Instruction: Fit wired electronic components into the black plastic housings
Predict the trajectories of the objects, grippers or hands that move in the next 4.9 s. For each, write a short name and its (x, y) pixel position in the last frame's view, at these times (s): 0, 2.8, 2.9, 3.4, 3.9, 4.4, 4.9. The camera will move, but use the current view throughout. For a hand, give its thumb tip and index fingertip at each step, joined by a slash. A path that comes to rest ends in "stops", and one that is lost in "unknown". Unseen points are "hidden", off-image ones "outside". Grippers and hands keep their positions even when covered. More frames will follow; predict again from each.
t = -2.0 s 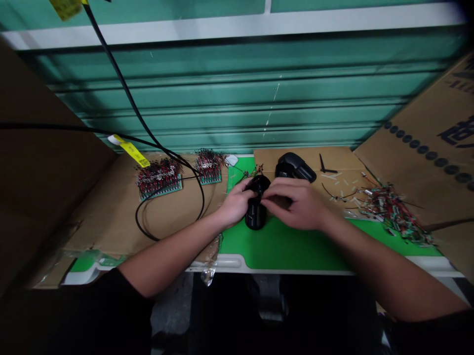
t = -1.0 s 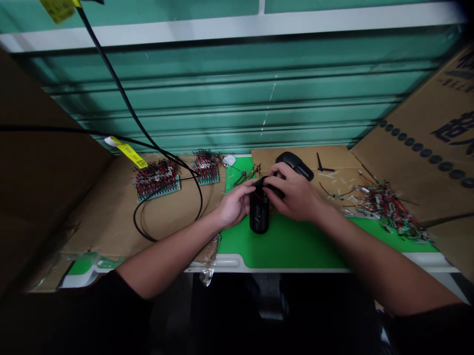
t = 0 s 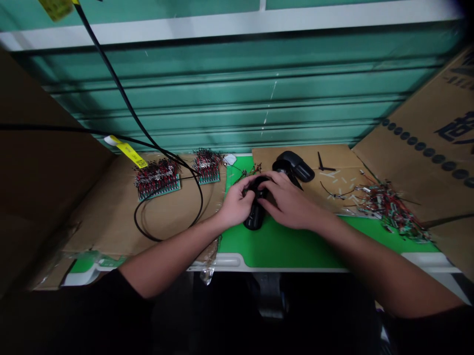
black plastic housing: (284, 172) (281, 176) (280, 176) (278, 178) (271, 190) (279, 188) (279, 188)
small circuit board with red and black wires: hidden hidden hidden (243, 179) (249, 171) (267, 180) (269, 180)
left hand: (257, 194)/(264, 177) (227, 271)/(230, 273) (244, 234)/(245, 237) (244, 182)/(242, 183) (260, 171)/(252, 170) (271, 182)/(266, 177) (269, 186)/(264, 181)
right hand: (261, 199)/(258, 193) (274, 187)/(283, 171) (271, 187)/(281, 171) (267, 193)/(280, 176) (264, 195)/(279, 189) (273, 182)/(271, 185) (277, 177)/(276, 181)

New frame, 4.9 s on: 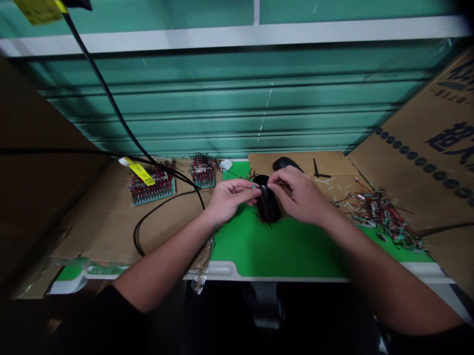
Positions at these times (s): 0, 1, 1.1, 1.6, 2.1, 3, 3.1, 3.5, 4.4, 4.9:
black plastic housing: (267, 200) (267, 200) (267, 200) (267, 200) (258, 203) (247, 201) (248, 200) (248, 200) (248, 204) (248, 205)
small circuit board with red and black wires: (263, 187) (263, 186) (264, 187) (262, 180) (264, 179) (278, 185) (279, 185) (274, 195) (277, 201) (276, 200)
left hand: (263, 194)/(258, 188) (259, 191)/(259, 186) (261, 192)/(260, 188) (253, 180)/(253, 179) (254, 181)/(254, 178) (245, 184)/(236, 178) (243, 189)/(235, 179) (245, 185)/(239, 188) (263, 185)/(247, 187) (261, 186)/(246, 187)
right hand: (271, 185)/(270, 189) (271, 187)/(273, 190) (272, 185)/(274, 188) (274, 196)/(279, 167) (256, 215)/(256, 191) (263, 189)/(261, 184) (263, 191)/(260, 187) (259, 199)/(256, 195) stops

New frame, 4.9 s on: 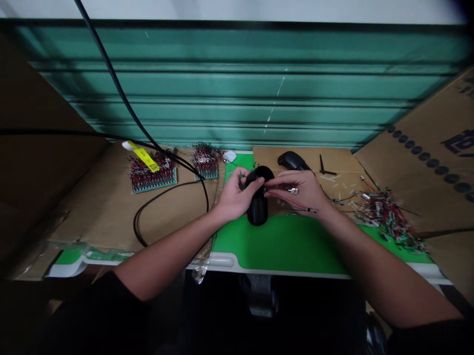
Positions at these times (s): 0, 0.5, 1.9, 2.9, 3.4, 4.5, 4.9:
black plastic housing: (258, 196) (258, 198) (255, 188) (253, 186) (262, 194) (268, 205) (265, 204)
small circuit board with red and black wires: (282, 194) (281, 194) (275, 181) (271, 184) (272, 187) hidden hidden
left hand: (267, 179)/(251, 179) (269, 179)/(251, 180) (262, 170)/(256, 182) (257, 180)/(252, 178) (271, 198)/(265, 180) (268, 192)/(271, 185) (266, 192)/(271, 186)
right hand: (266, 194)/(264, 187) (266, 195)/(262, 191) (280, 180)/(271, 176) (280, 194)/(276, 182) (276, 183)/(275, 184) (269, 179)/(273, 177) (273, 184)/(268, 179)

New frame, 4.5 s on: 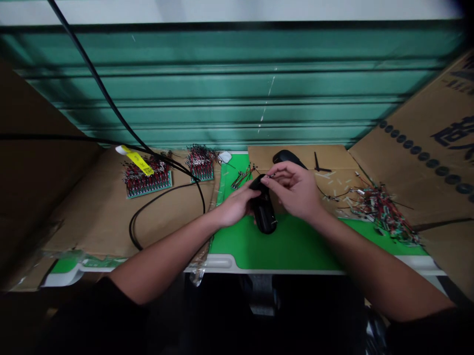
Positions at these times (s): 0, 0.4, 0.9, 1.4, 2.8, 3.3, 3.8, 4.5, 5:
black plastic housing: (263, 205) (260, 204) (255, 198) (257, 207) hidden hidden hidden hidden hidden
black plastic housing: (289, 159) (289, 159) (289, 159) (289, 159) (289, 159) (290, 161) (292, 160) (277, 175) (269, 186)
left hand: (263, 192)/(267, 185) (261, 192)/(266, 186) (257, 187)/(261, 173) (264, 193)/(262, 179) unknown
right hand: (262, 180)/(267, 177) (268, 184)/(263, 179) (271, 190)/(257, 182) (269, 184)/(267, 187) (264, 192)/(261, 190) (286, 172)/(297, 154) (292, 171)/(300, 154) (289, 178)/(286, 170) (280, 189)/(278, 184)

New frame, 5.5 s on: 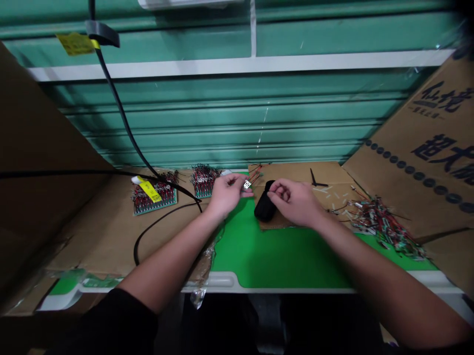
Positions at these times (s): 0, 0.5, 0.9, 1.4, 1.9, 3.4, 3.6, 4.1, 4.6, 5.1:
strip of small wired circuit boards: (250, 181) (268, 184) (263, 181) (267, 185) (268, 187) (266, 191) (266, 189) (269, 189) (269, 190) (262, 186)
left hand: (245, 177)/(248, 180) (265, 182)/(262, 188) (263, 183)/(262, 185) (269, 188)/(266, 187) (272, 196)/(268, 191) (267, 201)/(270, 202) (268, 198)/(268, 194) (270, 200)/(271, 195) (270, 200)/(269, 193) (266, 194)/(262, 189)
right hand: (269, 195)/(270, 195) (261, 193)/(266, 194) (268, 189)/(268, 187) (268, 189)/(268, 191) (272, 193)/(273, 194) (267, 199)/(269, 198) (267, 194)/(270, 196) (268, 195)/(273, 203) stops

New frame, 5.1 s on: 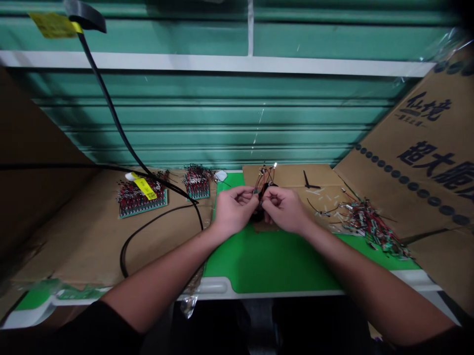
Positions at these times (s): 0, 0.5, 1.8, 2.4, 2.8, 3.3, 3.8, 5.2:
strip of small wired circuit boards: (258, 188) (239, 169) (245, 178) stops
small circuit board with red and black wires: hidden (257, 200) (261, 194) (262, 190) (257, 198) (259, 192) (258, 191) (255, 196)
left hand: (261, 197)/(257, 192) (245, 179)/(240, 178) (263, 191)/(258, 194) (260, 190)/(254, 196) (257, 187)/(255, 195) (256, 188)/(252, 195) (253, 188)/(251, 192) (261, 187)/(255, 192)
right hand: (262, 203)/(267, 208) (264, 215)/(271, 216) (259, 199)/(270, 195) (266, 185)/(276, 184) (257, 197)/(264, 197) (261, 190)/(260, 186) (261, 189)/(261, 188) (259, 203)/(254, 200)

